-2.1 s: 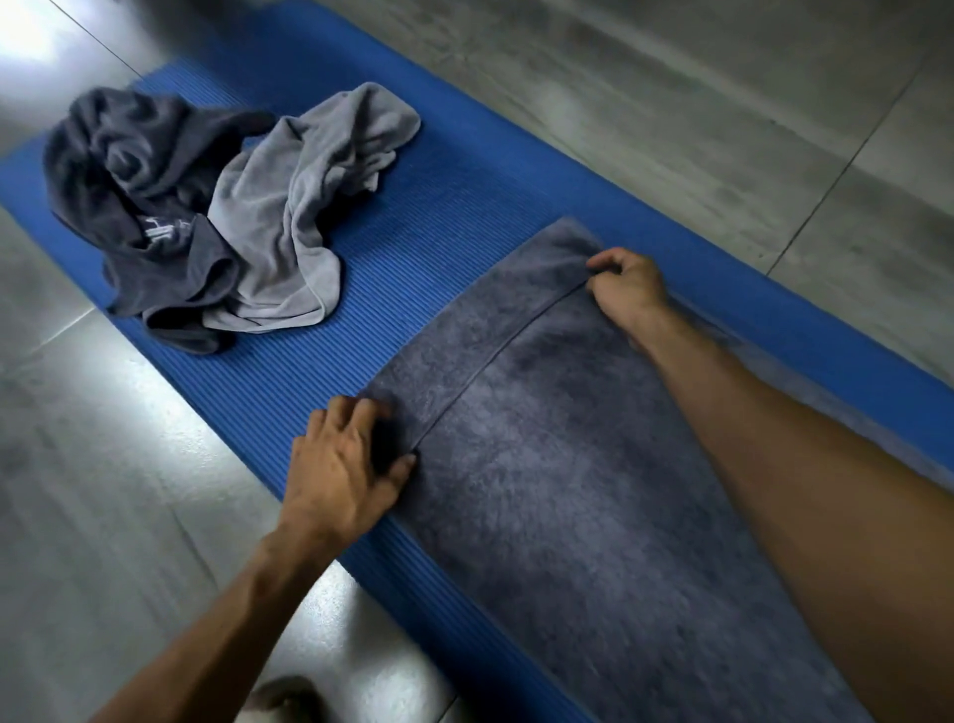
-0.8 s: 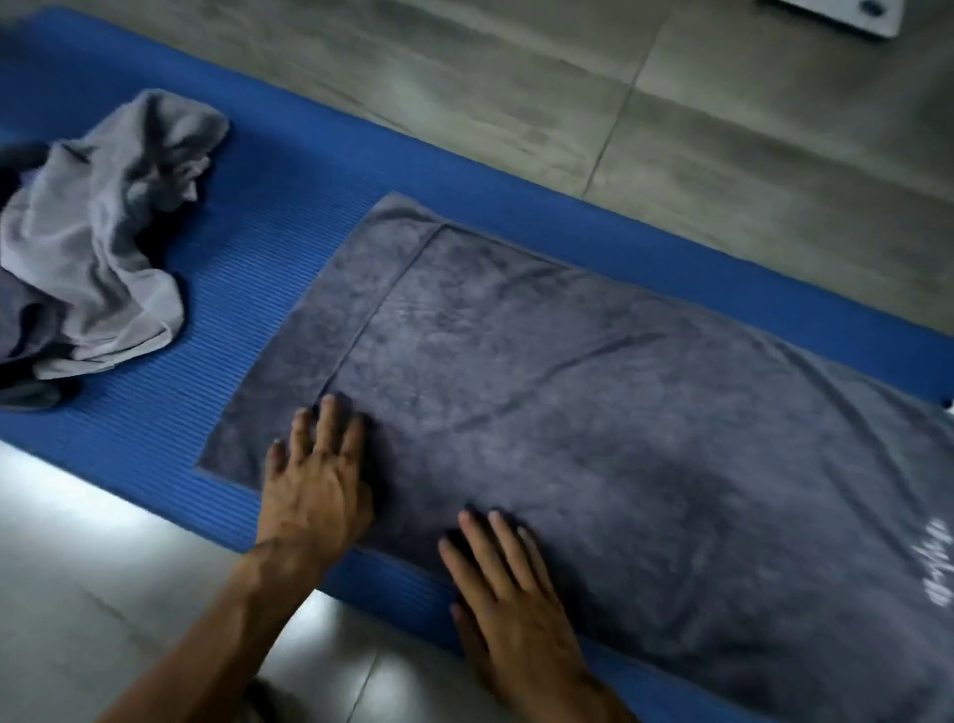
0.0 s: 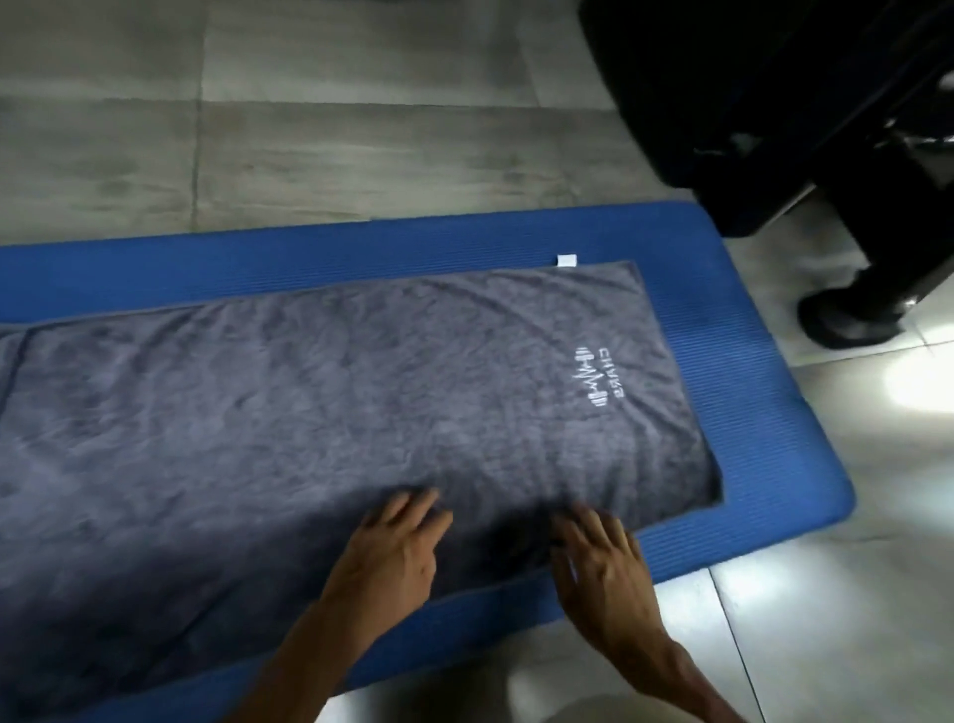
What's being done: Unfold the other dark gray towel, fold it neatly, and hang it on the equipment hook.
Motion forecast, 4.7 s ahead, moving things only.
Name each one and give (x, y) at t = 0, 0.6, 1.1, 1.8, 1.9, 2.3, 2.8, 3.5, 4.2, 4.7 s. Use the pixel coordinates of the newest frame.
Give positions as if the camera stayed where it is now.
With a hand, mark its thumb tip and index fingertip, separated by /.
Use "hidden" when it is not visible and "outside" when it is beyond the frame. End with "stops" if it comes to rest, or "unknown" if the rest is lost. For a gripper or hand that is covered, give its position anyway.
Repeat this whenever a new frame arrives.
dark gray towel with white logo: (328, 455) (328, 455) (328, 455) (374, 415) (377, 414) (415, 421) (463, 424) (507, 418) (502, 413) (349, 490)
left hand: (422, 579)/(440, 537) (446, 544)/(465, 436) (440, 551)/(462, 441) outside outside (100, 556)/(71, 537) (362, 591)/(372, 558) (564, 569)/(564, 527) (321, 611)/(291, 577) outside
right hand: (558, 554)/(554, 528) (548, 361)/(558, 328) (485, 386)/(493, 359) (235, 586)/(231, 577) (238, 586)/(232, 576) (293, 483)/(260, 479) (305, 408)/(312, 389) (545, 392)/(540, 361) (253, 392)/(279, 389) (106, 436)/(100, 438)

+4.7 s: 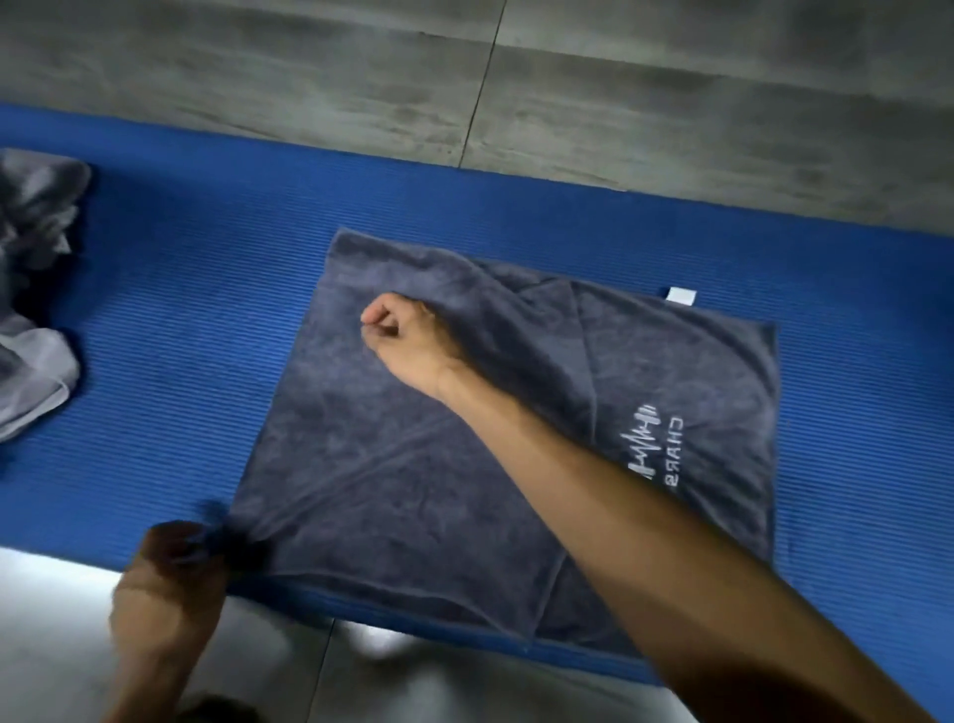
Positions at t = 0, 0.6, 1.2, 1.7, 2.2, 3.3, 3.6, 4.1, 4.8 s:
dark gray towel with white logo: (514, 455) (502, 449) (534, 464) (550, 466) (548, 458) (548, 458) (548, 458) (540, 454) (563, 440)
left hand: (237, 548)/(205, 534) (555, 682)/(550, 584) (760, 688)/(765, 675) (812, 687)/(821, 663) (540, 579)/(555, 552) (401, 510)/(386, 468) (389, 534)/(370, 487) (363, 579)/(361, 560) (326, 432)/(355, 447)
right hand: (369, 331)/(365, 331) (558, 292)/(554, 293) (711, 330)/(709, 313) (752, 344)/(754, 323) (628, 431)/(638, 396) (605, 428)/(634, 387) (620, 464)/(639, 414) (732, 630)/(746, 635) (830, 521)/(798, 541)

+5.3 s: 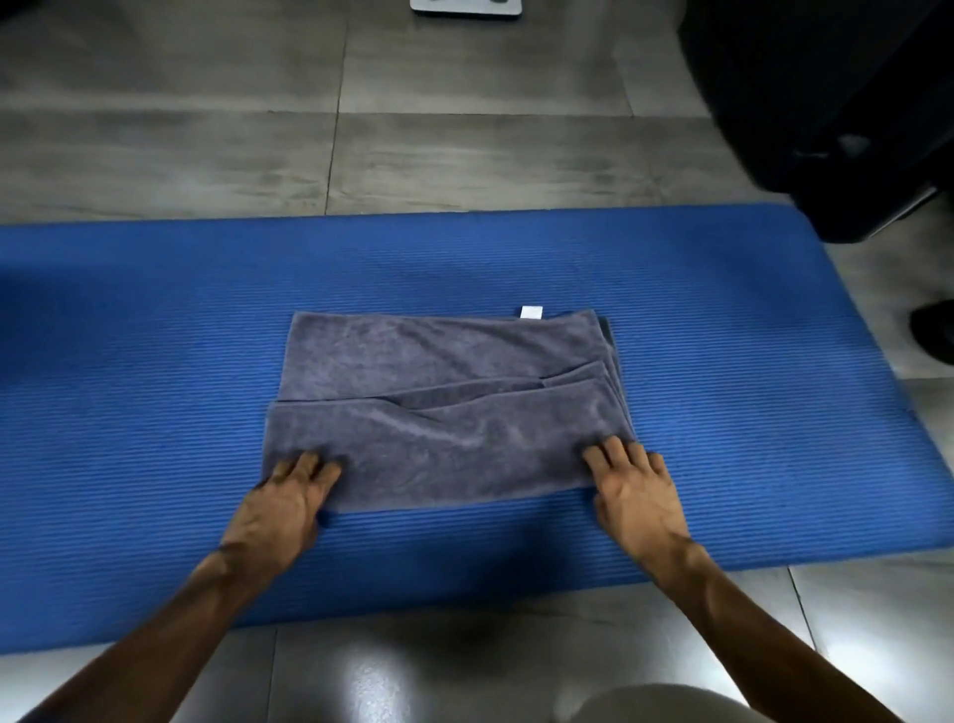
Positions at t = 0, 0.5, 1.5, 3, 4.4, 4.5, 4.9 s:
dark gray towel with white logo: (447, 410) (460, 493) (460, 491) (466, 461) (559, 442) (562, 445) (560, 393)
left hand: (321, 505)/(342, 452) (319, 529)/(332, 519) (264, 497)/(267, 494) (324, 490)/(307, 455) (491, 531)/(500, 496) (497, 519)/(504, 491) (390, 433)/(397, 407)
right hand: (608, 518)/(595, 471) (623, 541)/(607, 523) (633, 482)/(636, 475) (467, 481)/(461, 462) (530, 507)/(539, 460) (503, 560)/(514, 481) (579, 418)/(567, 376)

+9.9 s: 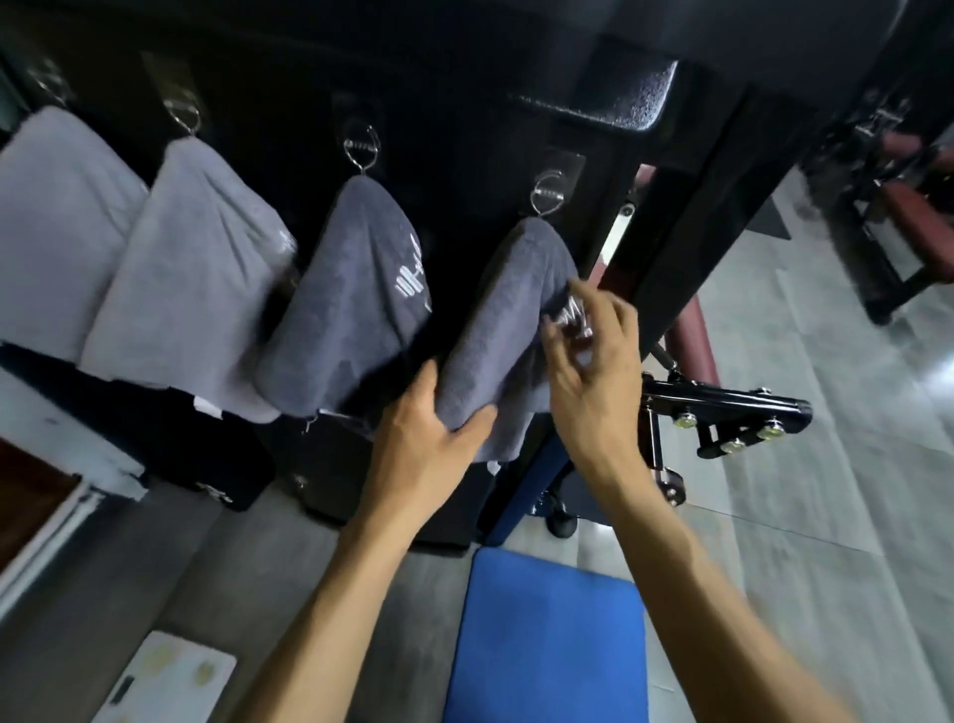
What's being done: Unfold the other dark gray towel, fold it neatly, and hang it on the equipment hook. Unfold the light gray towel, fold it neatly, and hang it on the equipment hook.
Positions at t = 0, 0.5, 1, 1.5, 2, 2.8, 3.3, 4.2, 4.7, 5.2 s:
dark gray towel with white logo: (510, 335) (498, 356) stops
left hand: (492, 406)/(467, 379) (602, 624)/(571, 583) outside unknown
right hand: (553, 325)/(567, 282) (729, 698)/(699, 634) outside unknown

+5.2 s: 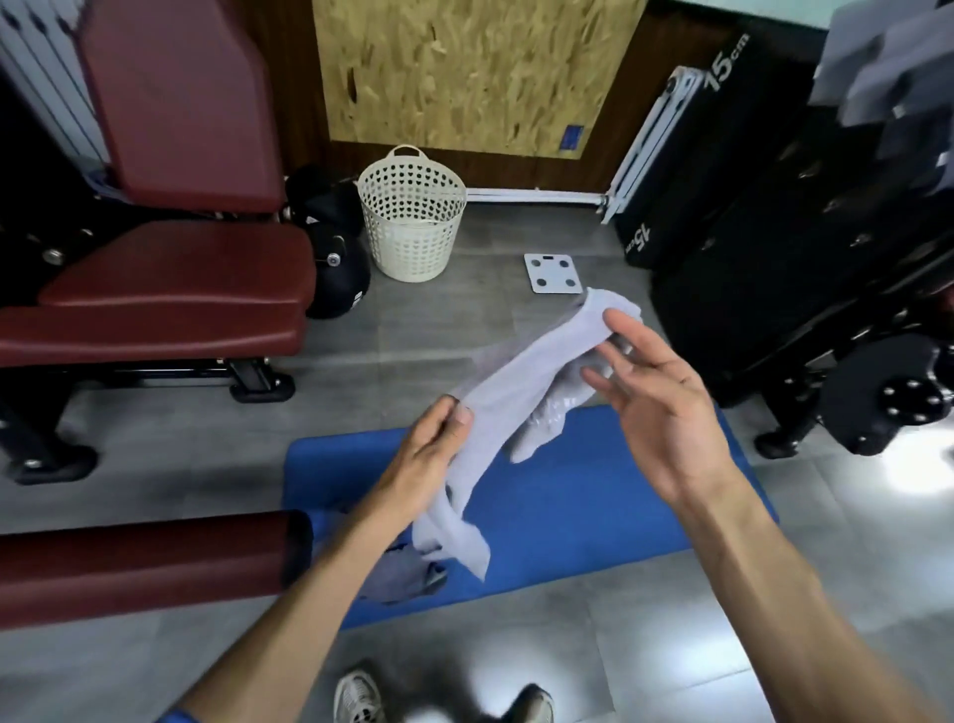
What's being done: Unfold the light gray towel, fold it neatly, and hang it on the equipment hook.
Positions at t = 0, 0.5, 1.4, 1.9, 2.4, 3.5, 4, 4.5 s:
light gray towel: (507, 410) (699, 530) (865, 536) (851, 413) outside (820, 416) (771, 440) (766, 509)
left hand: (478, 417)/(472, 434) (702, 517)/(698, 543) (771, 513)/(728, 513) (730, 407)/(734, 397) outside (809, 365)/(812, 352) (696, 424)/(694, 435) (645, 451)/(655, 449)
right hand: (609, 374)/(598, 324) (919, 511)/(898, 474) outside (942, 371)/(949, 380) outside (929, 381)/(947, 388) (901, 462)/(900, 452) (860, 428)/(875, 427)

